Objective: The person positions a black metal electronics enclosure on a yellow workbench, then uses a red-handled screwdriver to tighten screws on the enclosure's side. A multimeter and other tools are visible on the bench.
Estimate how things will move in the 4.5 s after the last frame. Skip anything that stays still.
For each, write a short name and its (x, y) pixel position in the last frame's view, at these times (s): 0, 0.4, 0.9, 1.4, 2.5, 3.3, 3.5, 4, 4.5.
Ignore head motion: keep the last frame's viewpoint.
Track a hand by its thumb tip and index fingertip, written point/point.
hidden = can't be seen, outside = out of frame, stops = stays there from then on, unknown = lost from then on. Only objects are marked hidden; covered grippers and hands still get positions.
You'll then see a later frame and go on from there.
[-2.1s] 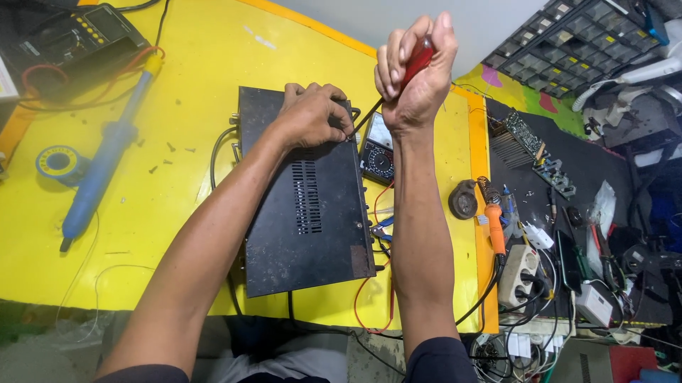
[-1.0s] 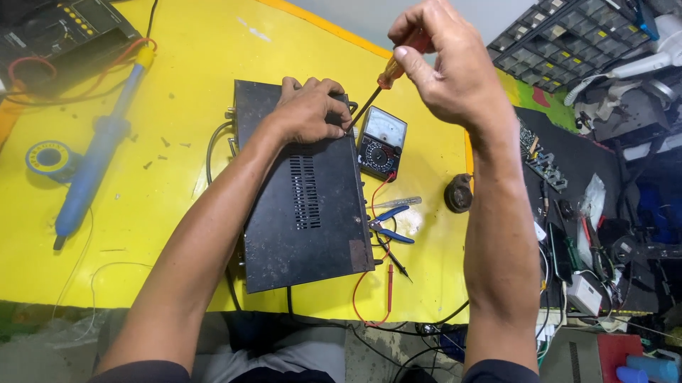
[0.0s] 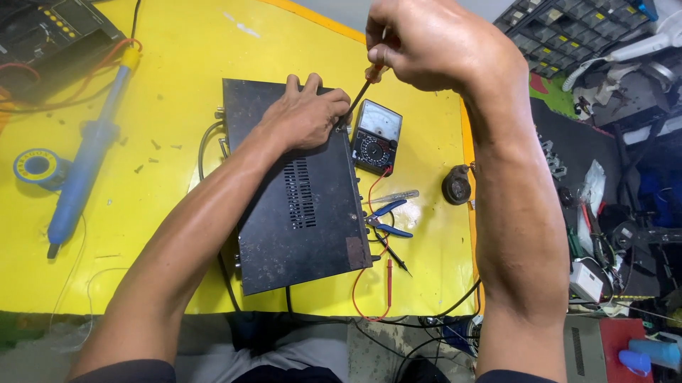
right hand: (386, 52)/(378, 55) (362, 50)/(381, 54) (368, 48)/(402, 57) (390, 60)/(385, 53) (369, 50)/(390, 65) (365, 49)/(399, 78) (374, 56)/(389, 64) (387, 64)/(381, 62) (380, 71)/(373, 54)

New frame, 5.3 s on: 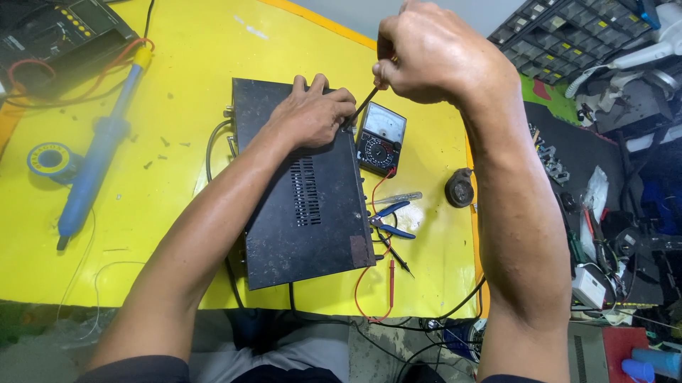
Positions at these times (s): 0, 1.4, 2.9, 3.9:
red-handled screwdriver: (380, 82) (389, 87) (344, 361) (345, 364)
small metal screw: (162, 157) (162, 157) (267, 296) (341, 285)
left hand: (337, 116)/(356, 114) (335, 96)/(353, 85) (266, 300)/(269, 297) (336, 290)/(343, 288)
right hand: (387, 70)/(390, 68) (388, 63)/(395, 55) (343, 370)/(348, 348) (346, 370)/(347, 350)

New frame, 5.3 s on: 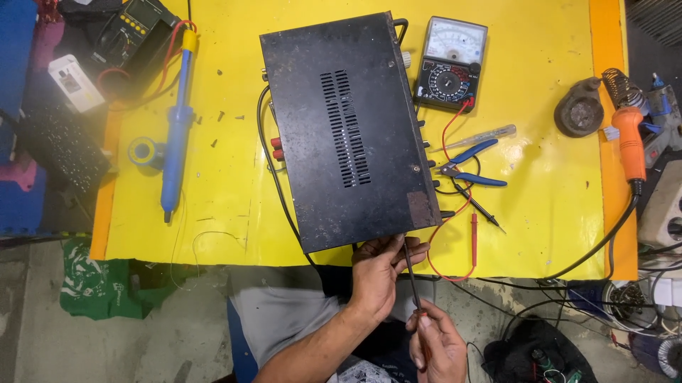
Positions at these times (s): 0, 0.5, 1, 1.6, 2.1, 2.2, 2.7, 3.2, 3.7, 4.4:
left hand: (403, 236)/(410, 239) (404, 249)/(415, 241) (416, 255)/(416, 253) (417, 251)/(416, 251) (417, 252)/(415, 253) (415, 252)/(410, 255) (414, 252)/(410, 254) (385, 320)/(375, 323) (195, 148)/(192, 135) (210, 145)/(213, 150)
right hand: (424, 317)/(417, 301) (427, 311)/(415, 318) (418, 336)/(437, 325) (415, 339)/(427, 325) (406, 338)/(420, 321) (414, 332)/(414, 325) (413, 326)/(412, 322) (424, 318)/(395, 327) (420, 315)/(393, 319) (424, 304)/(393, 319)

